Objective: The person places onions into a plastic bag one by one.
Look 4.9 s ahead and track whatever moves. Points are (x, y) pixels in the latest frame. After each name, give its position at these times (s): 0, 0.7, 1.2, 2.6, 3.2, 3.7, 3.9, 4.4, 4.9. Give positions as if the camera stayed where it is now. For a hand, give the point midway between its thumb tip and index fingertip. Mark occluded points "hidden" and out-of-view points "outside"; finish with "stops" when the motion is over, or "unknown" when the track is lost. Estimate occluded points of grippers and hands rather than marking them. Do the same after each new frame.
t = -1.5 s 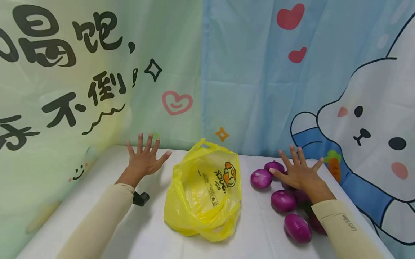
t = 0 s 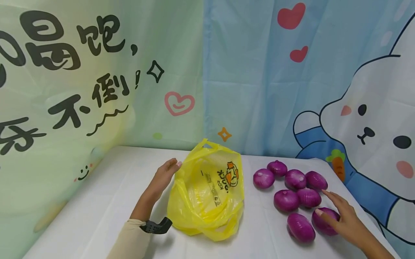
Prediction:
purple onion: (326, 221) (325, 220) (331, 218) (268, 168) (238, 159) (222, 170) (219, 174) (218, 180) (218, 180)
left hand: (184, 160) (187, 166) stops
right hand: (321, 197) (320, 208) (323, 206) (268, 160) (239, 151) (223, 162) (220, 167) (220, 171) (224, 168)

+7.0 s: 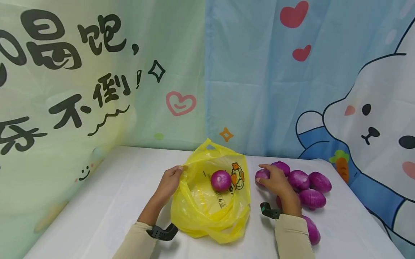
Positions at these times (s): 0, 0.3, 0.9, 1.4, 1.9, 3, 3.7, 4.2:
purple onion: (264, 178) (261, 178) (258, 170) (251, 162) (234, 164) (203, 182) (202, 193) (202, 191)
right hand: (262, 172) (261, 174) (259, 166) (256, 158) (240, 159) (208, 178) (205, 185) (206, 183)

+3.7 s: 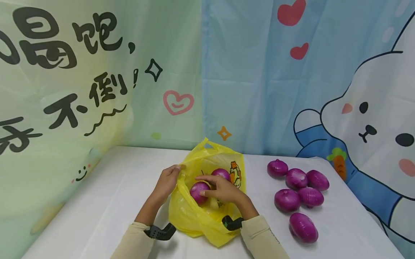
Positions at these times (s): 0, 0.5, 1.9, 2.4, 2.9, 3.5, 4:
purple onion: (303, 227) (303, 227) (303, 227) (303, 227) (303, 227) (298, 223) (299, 215)
right hand: (203, 184) (205, 182) (245, 198) (283, 200) (306, 212) (295, 218) (297, 210)

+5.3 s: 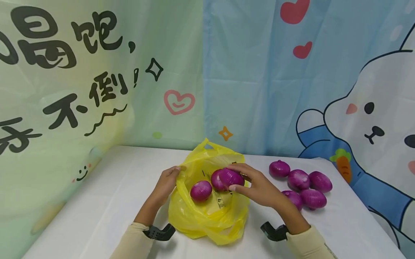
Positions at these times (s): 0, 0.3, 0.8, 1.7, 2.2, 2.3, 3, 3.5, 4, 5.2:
purple onion: (231, 178) (220, 172) (212, 168) (204, 166) (203, 169) (203, 170) (203, 174) stops
right hand: (233, 176) (222, 170) (213, 164) (206, 161) (205, 166) (205, 167) (209, 165) (224, 166) (241, 171) (299, 198)

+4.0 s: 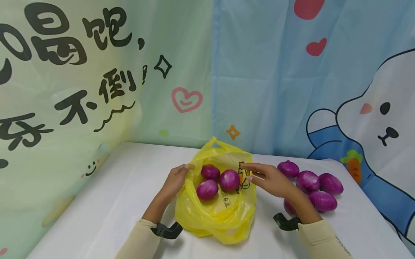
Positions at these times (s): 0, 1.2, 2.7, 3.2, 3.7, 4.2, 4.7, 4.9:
purple onion: (291, 206) (291, 206) (295, 198) (284, 187) (265, 169) (245, 164) (232, 166) (225, 165)
right hand: (249, 171) (308, 201) (294, 193) (286, 184) (271, 167) (252, 161) (239, 161) (232, 160)

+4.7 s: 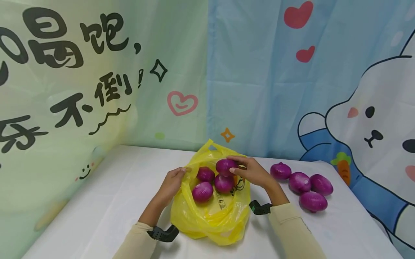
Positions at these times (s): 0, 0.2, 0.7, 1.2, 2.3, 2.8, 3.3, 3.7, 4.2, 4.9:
purple onion: (226, 167) (220, 166) (212, 164) (212, 167) stops
right hand: (233, 163) (227, 162) (218, 159) (218, 164) (233, 164) (247, 172) (269, 178) (290, 181) (311, 181) (308, 194)

